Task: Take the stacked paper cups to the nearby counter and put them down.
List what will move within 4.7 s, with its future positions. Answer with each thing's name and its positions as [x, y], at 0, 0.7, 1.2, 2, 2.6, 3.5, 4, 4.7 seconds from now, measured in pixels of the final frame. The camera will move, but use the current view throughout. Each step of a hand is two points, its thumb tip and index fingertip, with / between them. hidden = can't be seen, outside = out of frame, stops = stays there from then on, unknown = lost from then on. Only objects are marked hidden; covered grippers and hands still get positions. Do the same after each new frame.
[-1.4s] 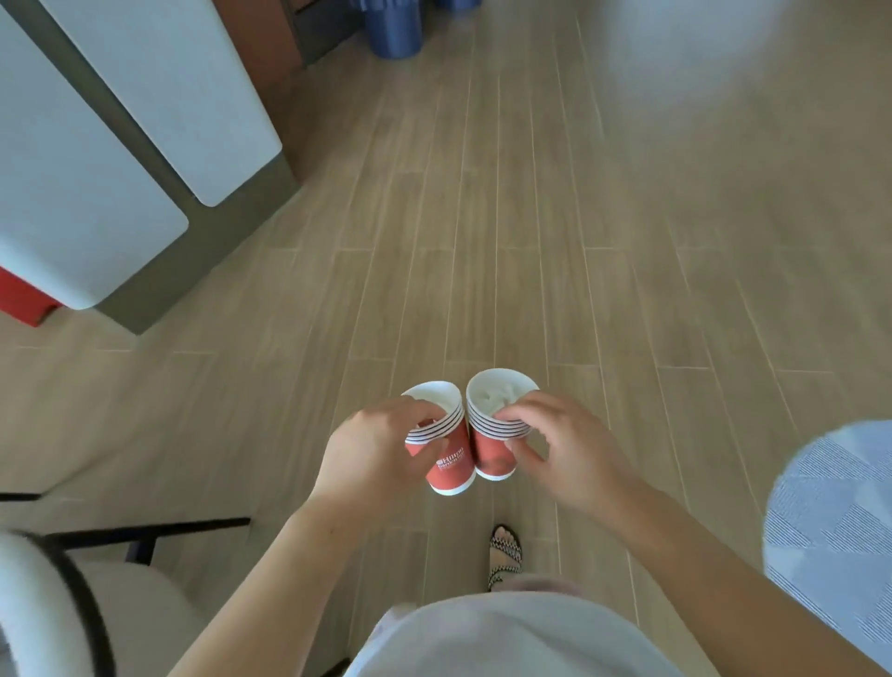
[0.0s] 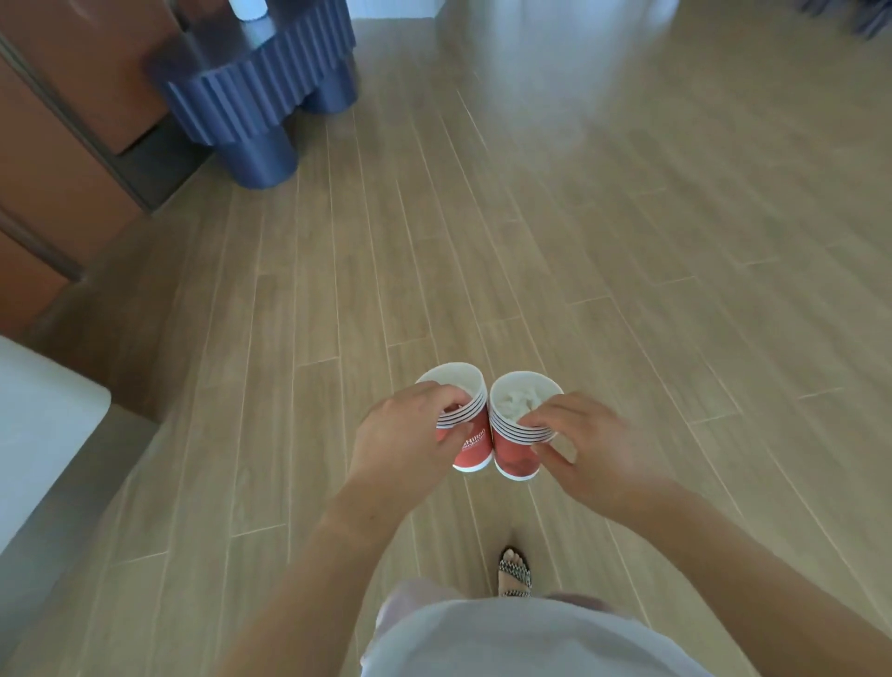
stack of red paper cups: [461, 415] [327, 163] [298, 91] [229, 9] outside outside outside outside
stack of red paper cups: [521, 423] [366, 162] [326, 93] [251, 9] outside outside outside outside
left hand: [464, 423]/[466, 404] [328, 170]/[330, 160] [298, 95]/[300, 90] [231, 12]/[231, 9] outside outside outside outside
right hand: [545, 450]/[526, 427] [380, 172]/[365, 159] [336, 98]/[325, 90] [260, 17]/[249, 7] outside outside outside outside

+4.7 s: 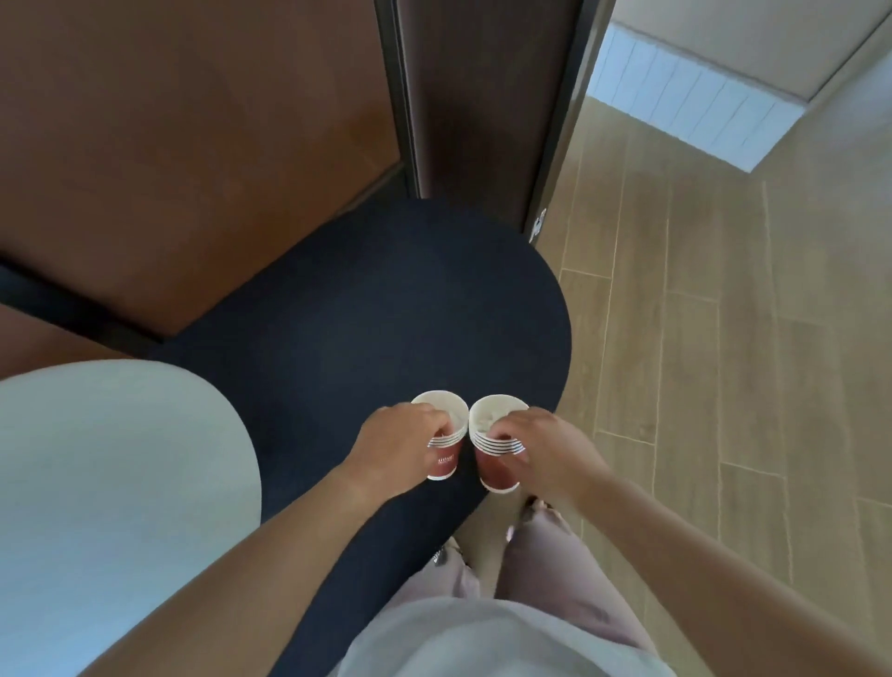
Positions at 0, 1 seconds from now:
stack of red paper cups: [440, 431] [424, 346]
stack of red paper cups: [499, 440] [466, 317]
left hand: [437, 445]/[448, 430] [431, 367]/[437, 349]
right hand: [507, 453]/[486, 434] [488, 331]/[471, 330]

